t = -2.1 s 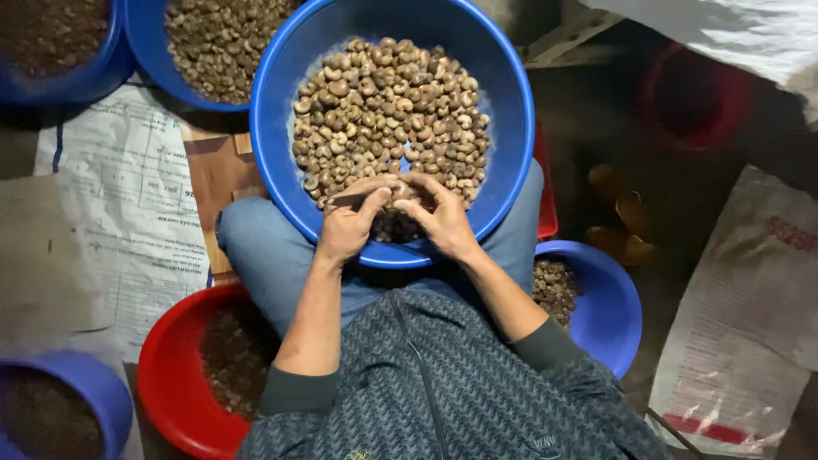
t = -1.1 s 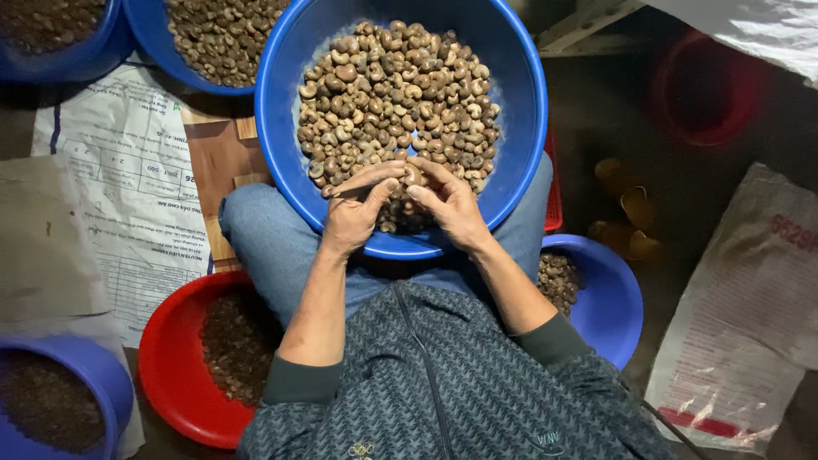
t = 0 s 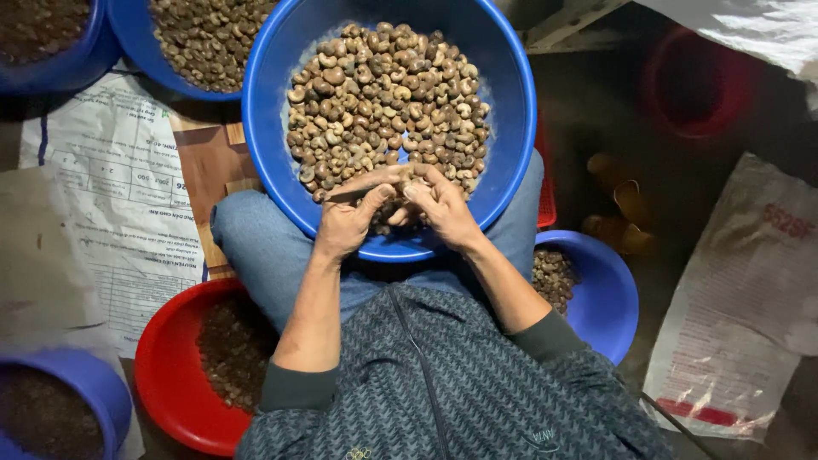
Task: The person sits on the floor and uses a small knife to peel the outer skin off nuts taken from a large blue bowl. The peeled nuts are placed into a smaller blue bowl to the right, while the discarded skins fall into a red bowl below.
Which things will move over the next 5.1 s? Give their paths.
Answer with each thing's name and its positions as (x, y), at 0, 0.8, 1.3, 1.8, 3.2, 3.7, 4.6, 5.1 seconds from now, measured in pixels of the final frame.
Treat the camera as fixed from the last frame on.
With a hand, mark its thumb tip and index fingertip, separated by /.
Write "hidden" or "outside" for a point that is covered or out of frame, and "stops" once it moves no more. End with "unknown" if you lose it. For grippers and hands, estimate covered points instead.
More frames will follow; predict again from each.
left hand: (397, 189)/(401, 181) (398, 191)/(401, 181) (393, 191)/(398, 180) (376, 181)/(385, 180) (376, 181)/(382, 174) (383, 186)/(391, 178) (391, 191)/(396, 185) (384, 190)/(391, 181)
right hand: (409, 190)/(402, 169) (410, 187)/(398, 170) (417, 186)/(400, 173) (521, 176)/(517, 173) (414, 200)/(419, 188) (410, 183)/(400, 165) (407, 186)/(399, 168) (409, 190)/(398, 172)

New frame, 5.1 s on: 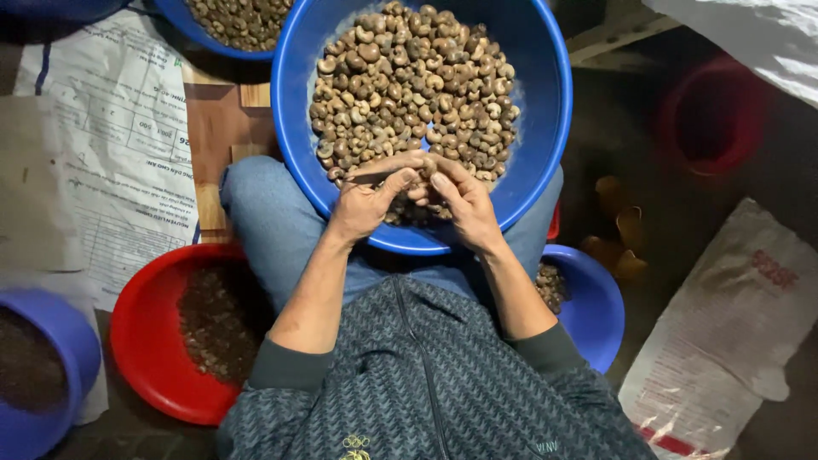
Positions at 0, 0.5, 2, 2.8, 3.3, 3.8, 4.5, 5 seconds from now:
left hand: (417, 174)/(425, 165) (417, 175)/(425, 168) (424, 177)/(429, 171) (428, 181)/(433, 173) (423, 179)/(428, 171) (407, 167)/(412, 165) stops
right hand: (438, 177)/(429, 156) (434, 182)/(430, 158) (430, 181)/(428, 156) (427, 186)/(425, 156) (420, 187)/(419, 160) (469, 173)/(472, 156) (540, 289)/(557, 289) (486, 97)/(488, 77)

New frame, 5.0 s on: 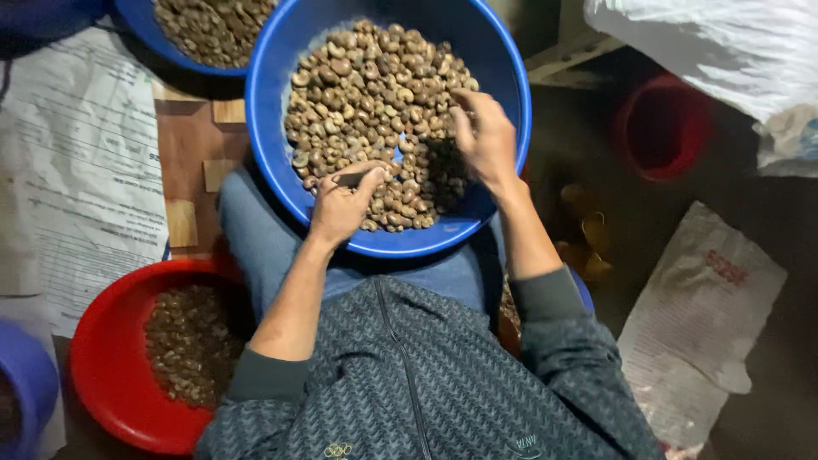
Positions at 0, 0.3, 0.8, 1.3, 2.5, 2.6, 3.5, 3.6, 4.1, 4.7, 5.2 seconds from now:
cashew nut: hidden hidden (393, 169) (399, 185) (400, 190) (402, 188) (409, 179) (408, 179) (402, 181) (406, 189) (403, 190)
left hand: (378, 176)/(382, 174) (383, 178)/(387, 174) (382, 174)/(389, 166) (400, 185)/(404, 181) stops
right hand: (453, 110)/(453, 91) (429, 114)/(425, 94) (397, 178)/(395, 157) (396, 192)/(398, 164) (389, 203)/(395, 173) (391, 202)/(397, 172) (403, 194)/(412, 168) (401, 195)/(410, 167) (391, 196)/(403, 169) (401, 195)/(398, 174) (404, 196)/(398, 173)

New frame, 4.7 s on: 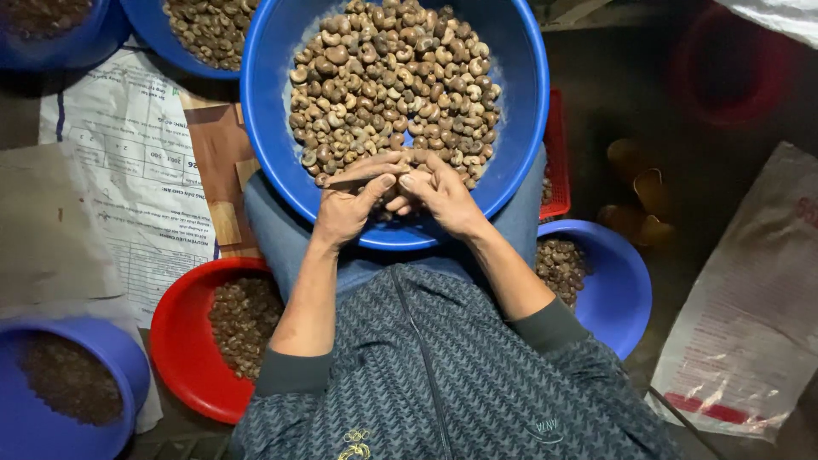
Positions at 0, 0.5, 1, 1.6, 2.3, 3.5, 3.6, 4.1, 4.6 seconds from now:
left hand: (396, 179)/(398, 171) (396, 175)/(399, 166) (384, 173)/(388, 167) (380, 167)/(387, 165) (375, 174)/(383, 163) (385, 176)/(389, 170) stops
right hand: (406, 181)/(401, 158) (407, 181)/(400, 158) (460, 163)/(455, 153) (560, 261)/(553, 265) (447, 84)/(442, 47) (399, 181)/(396, 161) (399, 181)/(397, 163) (401, 182)/(402, 170) (396, 179)/(397, 155)

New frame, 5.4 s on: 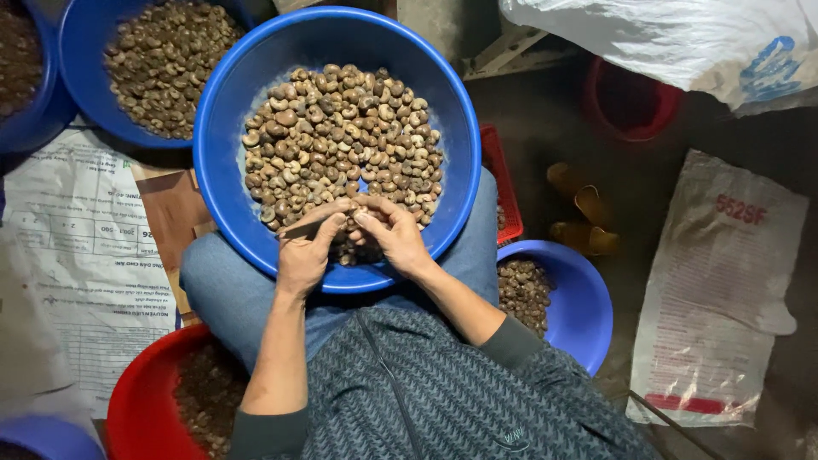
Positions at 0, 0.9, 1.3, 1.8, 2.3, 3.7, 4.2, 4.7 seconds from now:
right hand: (361, 218)/(357, 198) (358, 220)/(358, 195) (356, 226)/(353, 196) (483, 192)/(483, 178) (536, 285)/(543, 281) (369, 211)/(358, 200) (360, 225)/(356, 198) (362, 225)/(356, 201)

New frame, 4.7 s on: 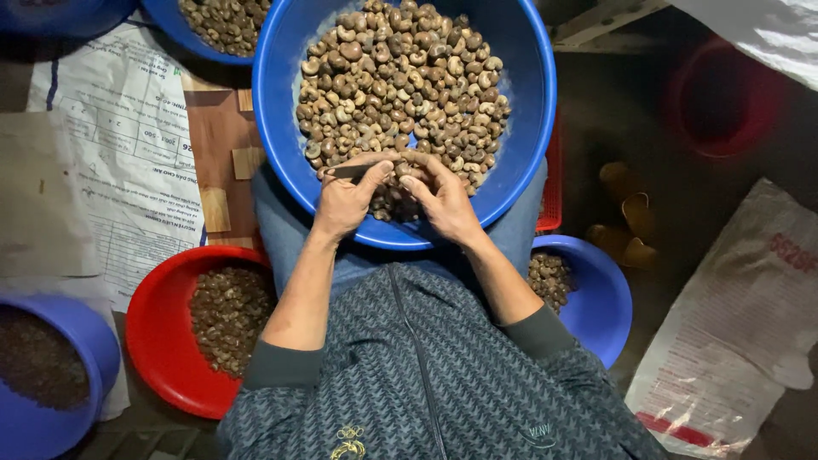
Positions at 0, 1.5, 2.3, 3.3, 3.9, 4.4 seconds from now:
cashew nut: (403, 169) (407, 171) (407, 173) (419, 171) hidden hidden
right hand: (406, 182)/(404, 155) (405, 181)/(405, 157) (407, 184)/(406, 165) (405, 181)/(402, 168) (552, 243)/(556, 243) (552, 234)/(560, 225)

